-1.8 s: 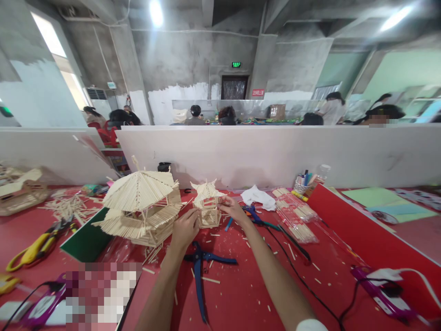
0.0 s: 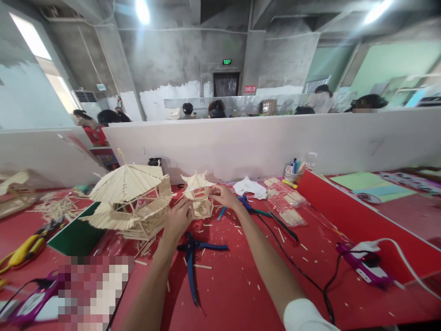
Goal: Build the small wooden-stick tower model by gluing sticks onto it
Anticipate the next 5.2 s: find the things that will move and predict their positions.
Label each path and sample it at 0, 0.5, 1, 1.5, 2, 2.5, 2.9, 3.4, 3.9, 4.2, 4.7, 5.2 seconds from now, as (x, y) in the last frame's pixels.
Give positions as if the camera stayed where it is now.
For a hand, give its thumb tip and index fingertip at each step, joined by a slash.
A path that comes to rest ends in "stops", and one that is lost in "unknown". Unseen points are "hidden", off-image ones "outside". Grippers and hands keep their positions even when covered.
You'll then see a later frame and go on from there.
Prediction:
blue hot glue gun: (243, 200) (243, 200) (243, 200) (243, 200) (242, 200) (240, 187) (230, 186) (222, 188) (222, 188) (211, 195) (218, 195) (217, 194)
left hand: (187, 208)/(194, 203) (187, 208)/(194, 203) (187, 208)/(193, 202) (186, 208)/(192, 201) (186, 208)/(192, 200) (187, 207)/(192, 199) (191, 201)/(194, 198) (193, 201)/(195, 199) (186, 210)/(192, 208) (183, 218)/(190, 219) (186, 214)/(189, 219) (187, 213)/(189, 212)
right hand: (208, 197)/(211, 196) (208, 196)/(210, 195) (208, 195)/(211, 195) (211, 194)/(213, 193) (244, 196)/(247, 199) (241, 192)/(242, 196) (231, 194)/(235, 195) (221, 194)/(225, 198) (220, 194)/(222, 198) (210, 200)/(211, 203) (215, 198)/(218, 202) (215, 197)/(219, 204)

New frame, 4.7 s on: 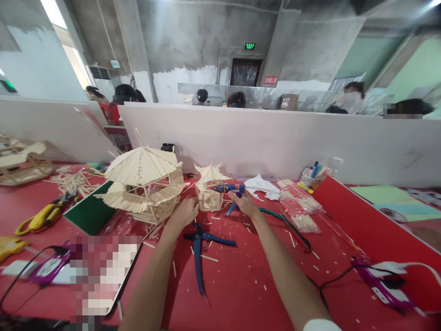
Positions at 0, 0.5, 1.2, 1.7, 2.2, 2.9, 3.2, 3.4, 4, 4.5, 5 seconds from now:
left hand: (196, 203)/(198, 208) (197, 203)/(199, 202) (190, 208)/(199, 201) (192, 207)/(199, 199) (193, 208)/(199, 199) (192, 207)/(200, 199) (192, 206)/(199, 199) (192, 206)/(199, 199) (193, 203)/(199, 198) (195, 196)/(199, 196) (208, 197)/(209, 192)

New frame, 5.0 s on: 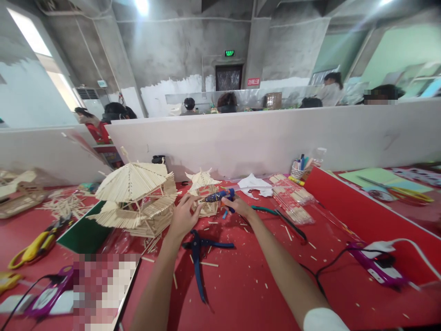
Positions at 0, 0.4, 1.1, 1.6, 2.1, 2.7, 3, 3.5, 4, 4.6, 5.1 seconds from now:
blue hot glue gun: (221, 195) (220, 196) (226, 195) (247, 187) (245, 191) (243, 195) (244, 195) stops
thin wooden stick: (199, 200) (199, 202) (201, 199) hidden hidden (205, 215) (208, 200) (206, 198) stops
left hand: (200, 204)/(201, 199) (200, 203)/(202, 202) (199, 203)/(200, 205) (202, 216)/(200, 220) (194, 218)/(199, 214) (204, 216)/(207, 217) (203, 206)/(201, 201) (197, 201)/(194, 197) (195, 201)/(194, 197) (191, 206)/(196, 197) (191, 207)/(198, 198)
right hand: (220, 199)/(223, 205) (219, 201)/(224, 207) (224, 204)/(228, 204) (248, 199)/(249, 199) (246, 199)/(249, 198) (245, 200)/(248, 199) (230, 206)/(225, 202) (212, 204)/(210, 205) (212, 196)/(211, 197) stops

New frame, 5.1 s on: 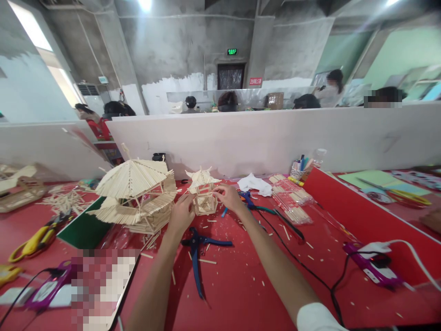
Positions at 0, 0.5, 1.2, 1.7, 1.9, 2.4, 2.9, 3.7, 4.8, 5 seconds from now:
thin wooden stick: hidden hidden hidden hidden hidden hidden hidden hidden (214, 198) (219, 190)
left hand: (190, 205)/(198, 196) (192, 205)/(200, 199) (192, 206)/(200, 199) (192, 206)/(199, 199) (187, 203)/(194, 196) (182, 217)/(184, 217) (184, 216)/(182, 212) (186, 213)/(185, 206) (205, 206)/(209, 199) (206, 207)/(209, 193)
right hand: (212, 191)/(211, 193) (215, 193)/(212, 192) (215, 193)/(213, 193) (215, 194)/(213, 193) (215, 194)/(213, 193) (216, 193)/(215, 193) (217, 192)/(217, 192) (217, 192)/(216, 193) (220, 192)/(221, 196) (225, 185)/(226, 190)

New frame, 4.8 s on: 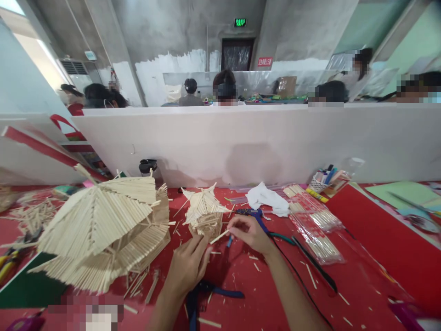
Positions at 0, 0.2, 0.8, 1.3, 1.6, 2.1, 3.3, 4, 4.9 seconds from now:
thin wooden stick: (220, 236) (225, 221) (217, 219) (216, 222) (215, 222) stops
left hand: (207, 248)/(213, 235) (208, 247)/(212, 226) (204, 246)/(211, 226) (204, 243)/(209, 228) (203, 239)/(208, 228) (200, 234)/(204, 225) (199, 247)/(209, 225) stops
right hand: (227, 230)/(228, 232) (235, 217)/(235, 219) (229, 214)/(229, 218) (225, 216)/(226, 220) (225, 217)/(225, 222) (223, 217)/(223, 222) (219, 221)/(219, 224) stops

